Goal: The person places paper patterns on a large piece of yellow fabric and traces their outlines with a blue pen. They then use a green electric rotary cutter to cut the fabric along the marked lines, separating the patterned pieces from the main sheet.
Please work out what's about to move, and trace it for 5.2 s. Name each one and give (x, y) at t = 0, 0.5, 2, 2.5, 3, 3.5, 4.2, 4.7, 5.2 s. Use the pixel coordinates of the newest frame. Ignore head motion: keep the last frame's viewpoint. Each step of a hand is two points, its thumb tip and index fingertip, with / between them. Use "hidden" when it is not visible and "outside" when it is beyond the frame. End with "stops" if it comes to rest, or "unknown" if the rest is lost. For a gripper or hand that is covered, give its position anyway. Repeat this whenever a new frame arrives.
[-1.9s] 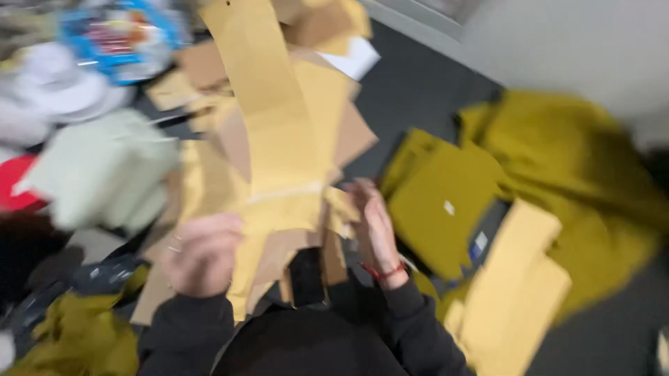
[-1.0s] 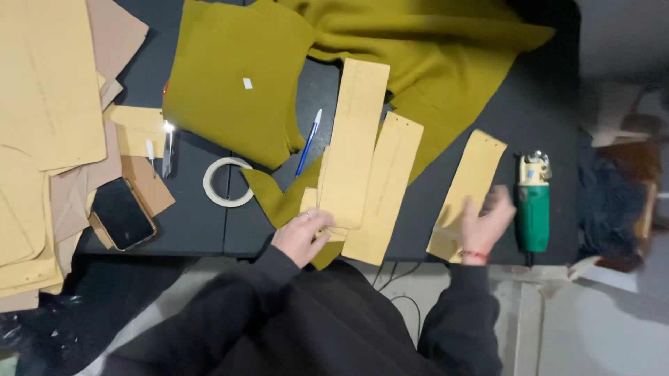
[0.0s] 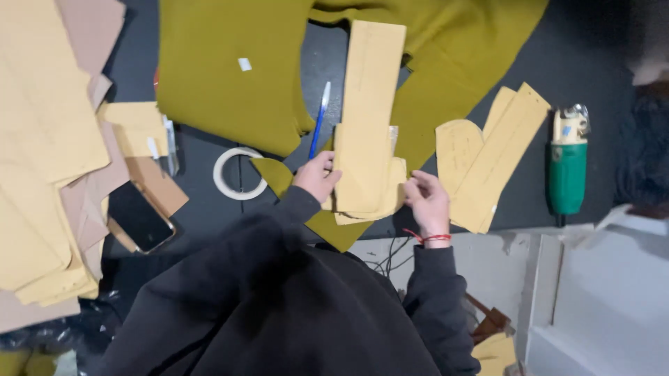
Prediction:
wide rectangular yellow paper pattern: (368, 117) (371, 114) (386, 161) (376, 166) stops
bunch of small rounded paper patterns: (389, 183) (398, 176) (498, 163) stops
blue and white pen: (320, 120) (320, 120) (320, 120) (320, 120) (321, 114) (349, 181) (426, 103) (447, 102) (465, 128)
left hand: (340, 172)/(337, 156) (369, 127)/(347, 99) (317, 201)/(320, 190) (336, 239)/(346, 228) (322, 242)/(336, 234) (325, 247)/(339, 234) (326, 244)/(342, 225) (397, 137)/(396, 129) (413, 128)/(422, 116)
right hand: (408, 183)/(414, 172) (394, 185)/(396, 178) (414, 165)/(425, 153) (406, 170)/(418, 158) (318, 122)/(325, 134) (341, 185)/(339, 184) (409, 108)/(410, 106) (435, 99)/(437, 95) (453, 122)/(453, 119)

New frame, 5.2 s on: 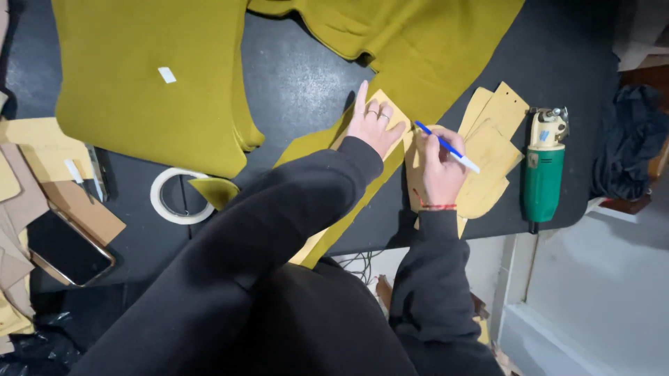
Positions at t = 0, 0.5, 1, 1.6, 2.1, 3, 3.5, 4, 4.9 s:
wide rectangular yellow paper pattern: (385, 151) (385, 151) (385, 151) (338, 208) (178, 119) (65, 56) (50, 97) stops
blue and white pen: (446, 146) (383, 207) (361, 245) (421, 219) (412, 186) stops
green electric rotary cutter: (545, 167) (545, 167) (545, 167) (545, 167) (545, 142) (397, 335) (211, 332) (193, 318) (225, 273)
left hand: (389, 137)/(400, 122) (391, 142)/(407, 121) (318, 248)/(339, 214) (303, 248)/(323, 237) (117, 196)/(93, 174) (59, 172)/outside (212, 249)/(218, 242) (205, 245)/(213, 242) (202, 245)/(208, 243)
right hand: (433, 137)/(433, 133) (381, 190)/(387, 183) (358, 236)/(364, 229) (417, 219)/(417, 229) (521, 164)/(552, 155) (394, 334)/(380, 319) (198, 333)/(228, 315) (190, 306)/(218, 301) (227, 259)/(248, 258)

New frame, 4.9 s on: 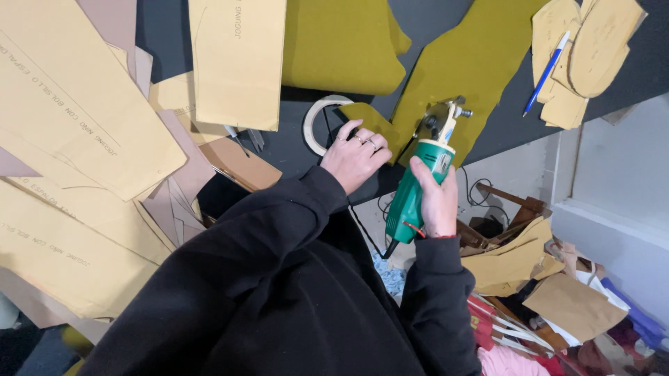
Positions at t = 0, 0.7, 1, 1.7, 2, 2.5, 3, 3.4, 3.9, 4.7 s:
green electric rotary cutter: (429, 169) (468, 109) (477, 79) (505, 28) (515, 2) outside (477, 235) (486, 231) (488, 216) (490, 205)
left hand: (378, 157)/(384, 154) (377, 156)/(381, 154) (375, 155)/(380, 153) (375, 153)/(381, 150) (374, 151)/(379, 148) (374, 146)/(378, 143) (370, 159)/(385, 152) (423, 168)/(439, 163) (422, 169)/(436, 167) (421, 168)/(432, 169)
right hand: (417, 160)/(425, 160) (455, 108)/(459, 112) (463, 84)/(464, 90) (488, 36)/(484, 45) (497, 15)/(489, 26) outside/(501, 4) (426, 258)/(433, 230) (428, 239)/(440, 222) (433, 231)/(446, 217) (437, 222)/(450, 210)

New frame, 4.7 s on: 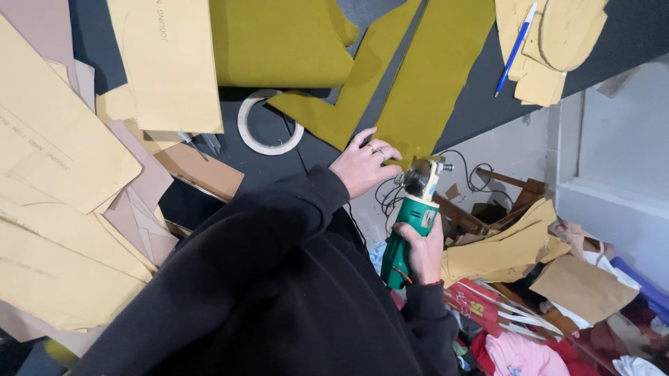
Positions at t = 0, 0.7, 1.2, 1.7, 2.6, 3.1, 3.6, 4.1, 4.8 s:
green electric rotary cutter: (416, 219) (435, 181) (450, 149) (465, 126) (524, 55) (566, 16) (616, 6) outside outside
left hand: (382, 170)/(393, 171) (384, 170)/(394, 170) (383, 170)/(394, 170) (383, 172)/(396, 174) (397, 166)/(403, 162) (403, 160)/(408, 159) (413, 154)/(414, 156) (419, 152)/(418, 154) (419, 152)/(416, 154)
right hand: (400, 226)/(414, 213) (419, 180)/(430, 172) (437, 149)/(447, 144) (455, 120)/(460, 118) (501, 60)/(498, 62) (537, 21)/(530, 28) (594, 34)/(594, 1) (608, 6)/outside outside

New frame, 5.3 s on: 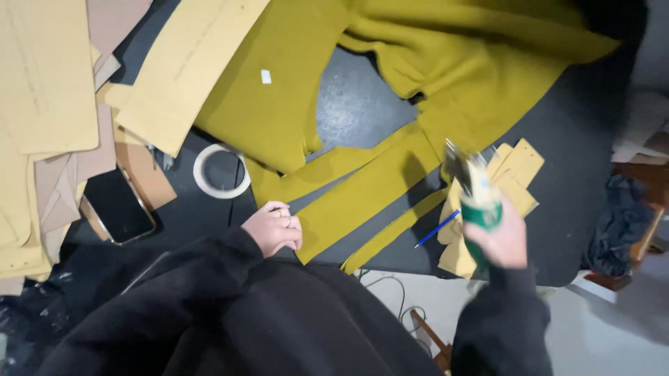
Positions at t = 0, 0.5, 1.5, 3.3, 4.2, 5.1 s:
wide rectangular yellow paper pattern: (188, 57) (188, 57) (219, 25) (133, 65) stops
green electric rotary cutter: (481, 211) (535, 249) (456, 237) stops
rectangular mustard fabric strip: (361, 193) (355, 183) (364, 176) (394, 196) (409, 161) (260, 83)
large folded mustard fabric piece with white label: (267, 81) (267, 81) (267, 81) outside outside outside
folded mustard fabric piece with white label: hidden hidden hidden (244, 64) hidden outside
left hand: (297, 247)/(295, 245) (316, 236)/(309, 236) (189, 88)/(184, 38) outside unknown
right hand: (464, 228)/(477, 197) (506, 250)/(547, 255) (305, 200)/(316, 171) (399, 202)/(404, 193) (402, 167)/(410, 154) (289, 187)/(294, 175)

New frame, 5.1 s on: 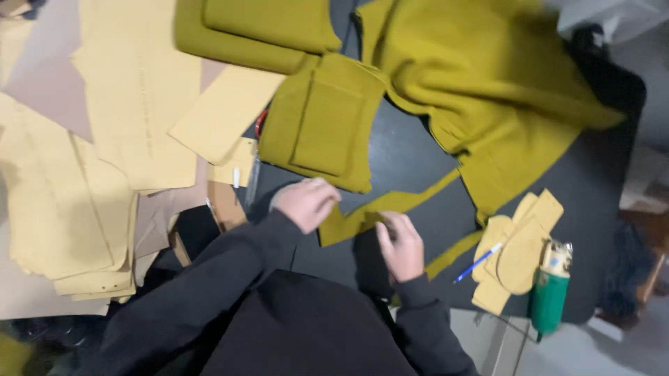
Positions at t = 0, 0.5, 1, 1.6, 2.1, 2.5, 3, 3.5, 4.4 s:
green electric rotary cutter: (551, 288) (551, 288) (551, 288) (551, 288) (617, 320) outside (600, 309) (566, 294) (526, 284)
V-shaped mustard fabric scrap: (371, 214) (371, 214) (371, 214) (400, 213) (453, 268) (421, 250) (416, 255) (420, 264) outside
thin mustard fabric scrap: (450, 256) (450, 256) (450, 256) (450, 256) (583, 326) (547, 297) (545, 298) (539, 319) hidden
folded mustard fabric piece with white label: (270, 19) (315, 14) (349, 51) (390, 97) stops
left hand: (327, 199)/(330, 194) (295, 34)/outside unknown
right hand: (378, 222)/(382, 211) (438, 285)/(441, 278) (437, 282)/(440, 275) (493, 295)/(501, 293) (547, 294)/(583, 289) (566, 317)/(546, 303) (522, 265)/(523, 245) (508, 253)/(508, 234) (466, 244)/(463, 229)

